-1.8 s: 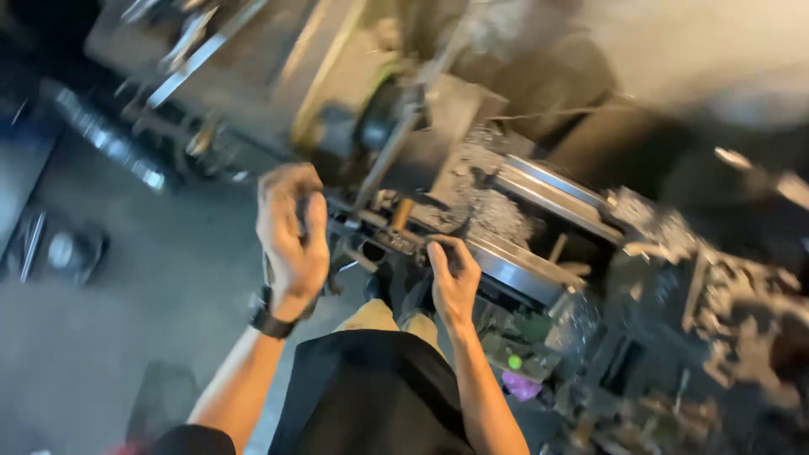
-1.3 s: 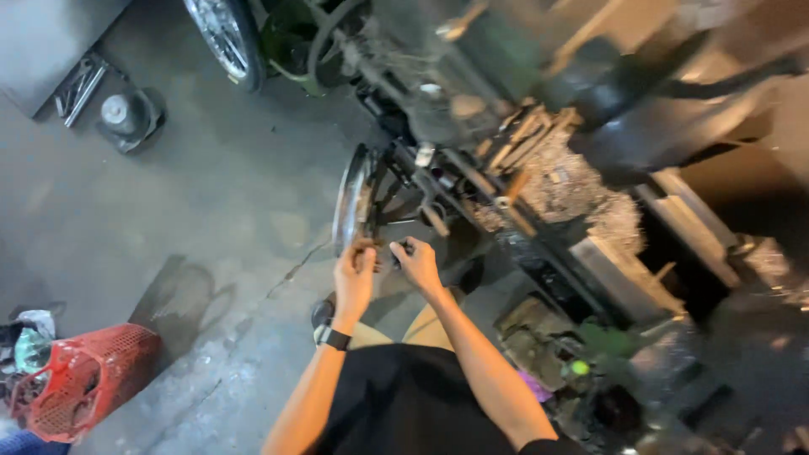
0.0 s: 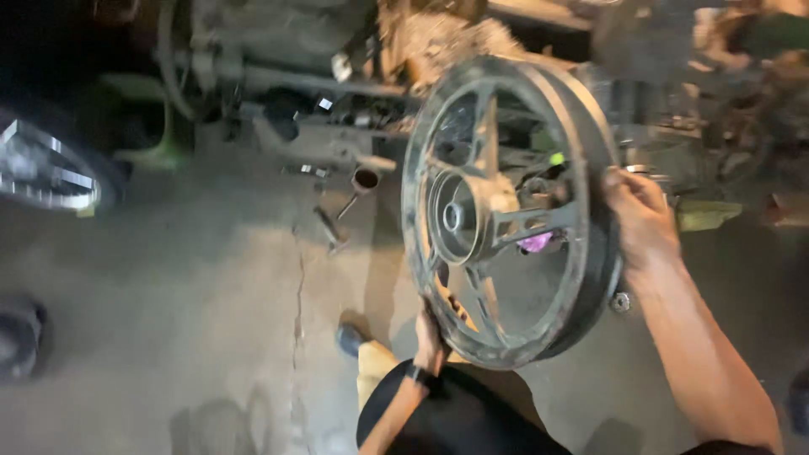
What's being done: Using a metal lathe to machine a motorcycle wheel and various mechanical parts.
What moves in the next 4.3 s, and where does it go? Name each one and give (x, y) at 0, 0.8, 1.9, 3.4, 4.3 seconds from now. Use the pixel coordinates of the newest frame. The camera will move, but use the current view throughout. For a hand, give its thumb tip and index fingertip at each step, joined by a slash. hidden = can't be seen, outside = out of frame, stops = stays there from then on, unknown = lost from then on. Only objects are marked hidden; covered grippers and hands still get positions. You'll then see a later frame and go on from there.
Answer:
five-spoke alloy motorcycle wheel: (503, 212) outside outside outside outside
left hand: (412, 298)/(438, 292) (496, 128)/(527, 125) (489, 106)/(517, 107) (664, 6)/outside outside
right hand: (607, 169)/(584, 170) outside outside outside (627, 4)/(600, 3)

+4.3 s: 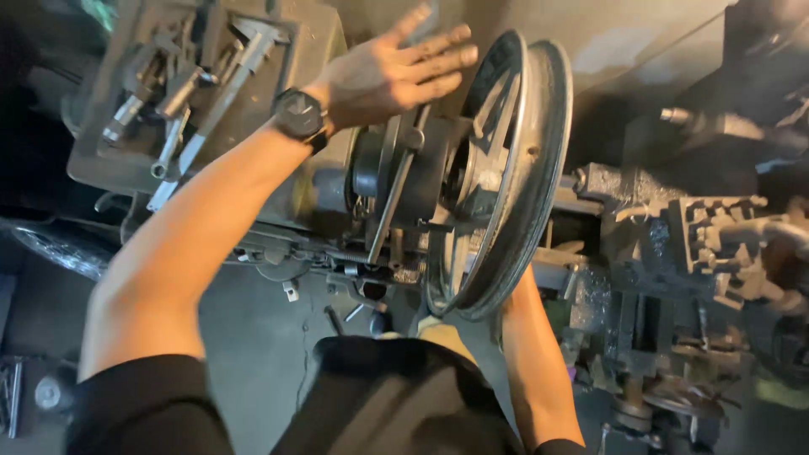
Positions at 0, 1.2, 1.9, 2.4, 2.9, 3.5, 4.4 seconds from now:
large T-handle chuck key: (412, 139) (389, 135) (450, 106) (474, 107) (474, 77) (469, 161) (471, 186)
five-spoke alloy motorcycle wheel: (497, 177) (497, 180) (506, 156) (534, 159) (519, 190) (543, 190) (539, 217)
left hand: (421, 78)/(447, 74) (283, 137)/(299, 116) (416, 215)/(407, 179) (307, 140)/(316, 139) (486, 116)/(468, 92) (430, 311)/(418, 277) (496, 108)/(513, 82)
right hand: (543, 194)/(522, 187) (530, 182)/(506, 170) (523, 195)/(504, 185) (533, 200)/(515, 190) (533, 220)/(513, 211) (509, 212)/(494, 204) (542, 207)/(528, 199)

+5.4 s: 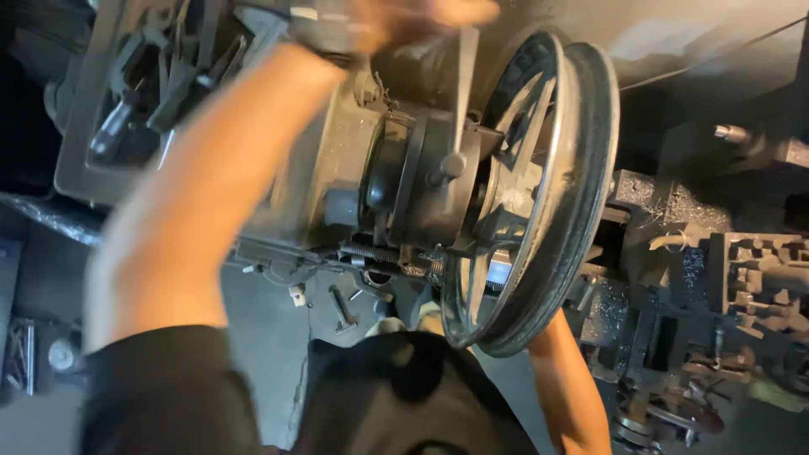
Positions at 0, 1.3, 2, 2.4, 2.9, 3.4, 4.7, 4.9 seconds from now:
large T-handle chuck key: hidden (452, 185) (443, 135) (416, 141) (740, 381) (623, 323) (562, 339) (554, 335)
five-spoke alloy motorcycle wheel: (531, 196) (536, 229) (520, 202) (520, 202) (493, 204) (467, 149) (505, 206) (503, 220)
round lathe chuck: (440, 181) (440, 181) (440, 181) (440, 181) (420, 182) (399, 184) (433, 244) (412, 240)
right hand: (588, 223)/(577, 210) (581, 191)/(575, 181) (564, 175)/(607, 121) (458, 132)/(460, 114) (709, 381)/(744, 364) (590, 332)/(587, 321) (540, 343)/(542, 332) (532, 342)/(534, 332)

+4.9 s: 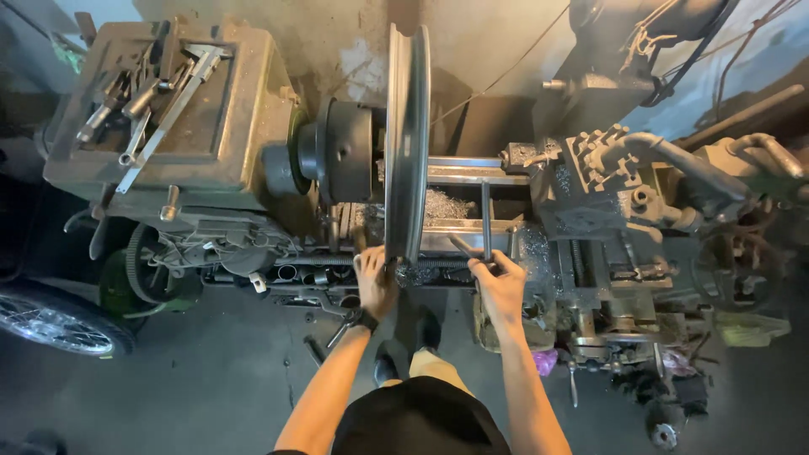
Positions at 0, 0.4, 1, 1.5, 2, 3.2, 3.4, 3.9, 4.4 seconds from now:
large T-handle chuck key: (487, 249) (474, 278) (336, 321) hidden hidden hidden hidden hidden hidden
five-spoke alloy motorcycle wheel: (406, 142) (406, 142) (406, 142) (413, 150) (365, 156) (357, 144) stops
cross-slide crank with dial: (588, 351) (588, 351) (588, 351) (588, 351) (588, 351) (598, 354) (586, 349) (559, 352) (551, 356)
carriage handwheel: (632, 336) (632, 336) (632, 336) (632, 336) (632, 336) (611, 348) (584, 349) (585, 346) (571, 361)
lathe carriage with tool post: (607, 162) (607, 162) (607, 162) (607, 162) (607, 162) (570, 235) (531, 233) (529, 236) (514, 224)
left hand: (390, 260)/(392, 245) (391, 305)/(386, 297) (350, 333)/(341, 310) (374, 261)/(367, 249) (375, 303)/(371, 311) (600, 365)/(572, 356) (589, 368)/(565, 356) (562, 368)/(540, 356) (555, 372)/(530, 361)
right hand: (472, 260)/(471, 252) (460, 290)/(460, 282) (357, 339)/(341, 317) (377, 176)/(420, 125) (351, 170)/(396, 120) (607, 354)/(602, 364) (595, 355)/(595, 359) (594, 350)/(591, 352) (566, 369)/(567, 372)

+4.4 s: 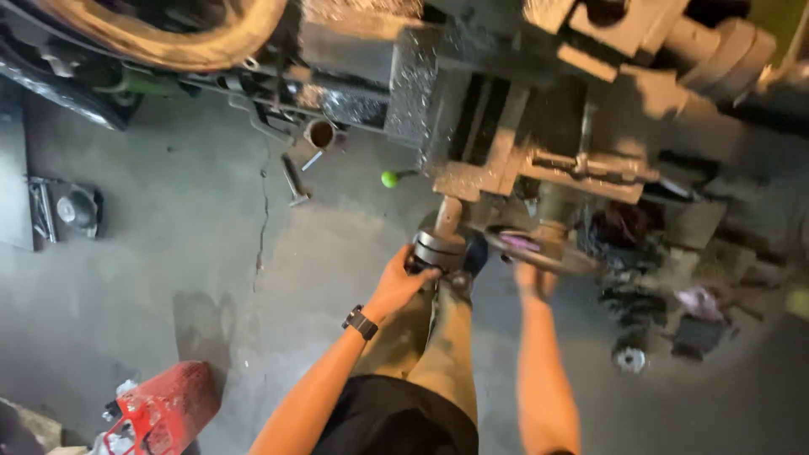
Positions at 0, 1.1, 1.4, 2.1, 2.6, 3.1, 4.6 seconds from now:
carriage handwheel: (541, 250) (526, 227) stops
small T-handle wrench: (583, 154) (583, 154) (596, 160) outside outside outside (593, 116)
lathe carriage with tool post: (506, 51) outside outside outside outside outside outside
left hand: (437, 270)/(423, 249) (458, 266)/(405, 208) (668, 179)/(708, 71) outside outside outside (582, 49)/outside
right hand: (526, 258)/(529, 261) (494, 267)/(500, 260) (562, 176)/(559, 145) outside/(751, 1) outside outside (578, 145)/(569, 121)

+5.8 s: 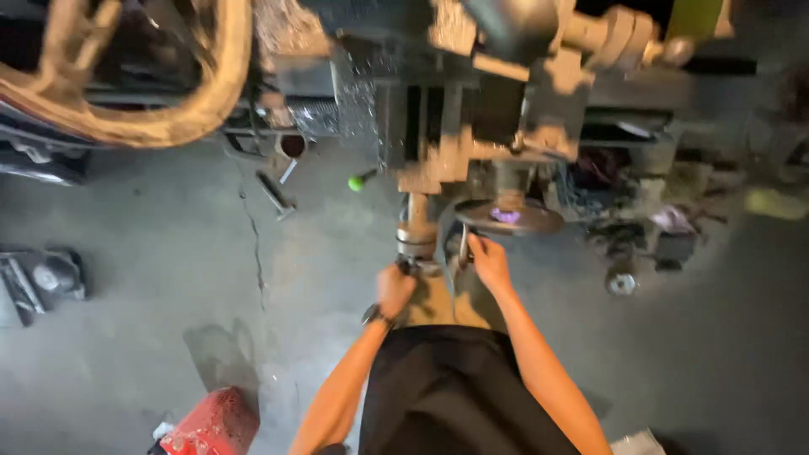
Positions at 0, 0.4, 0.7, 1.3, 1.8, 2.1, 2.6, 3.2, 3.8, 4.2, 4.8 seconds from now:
cross-slide crank with dial: (416, 246) (414, 235) (411, 232) (401, 238) (419, 244) (422, 237) (415, 248) (408, 242) (387, 235) (383, 240) (383, 240)
carriage handwheel: (508, 216) (507, 209) (498, 209) (498, 209) (523, 225) (517, 215) (508, 227) (503, 221) (483, 203) (463, 222) (463, 222)
lathe carriage with tool post: (436, 25) (447, 15) outside (421, 22) outside outside outside outside outside outside outside
left hand: (417, 286)/(420, 282) (412, 279)/(412, 285) (415, 282)/(415, 286) (423, 283)/(421, 285) (432, 282)/(432, 288) (439, 287)/(436, 293) (434, 280)/(433, 276) (418, 293)/(415, 290) (379, 273)/(364, 247) (142, 231)/(140, 212) (119, 122)/(146, 123)
right hand: (472, 235)/(470, 243) (475, 238)/(475, 243) (485, 241)/(478, 244) (484, 248)/(476, 250) (500, 240)/(504, 240) (491, 256)/(488, 267) (465, 243)/(470, 257) (537, 244)/(545, 244) (529, 246)/(538, 239) (496, 165)/(504, 150) (192, 221)/(196, 206)

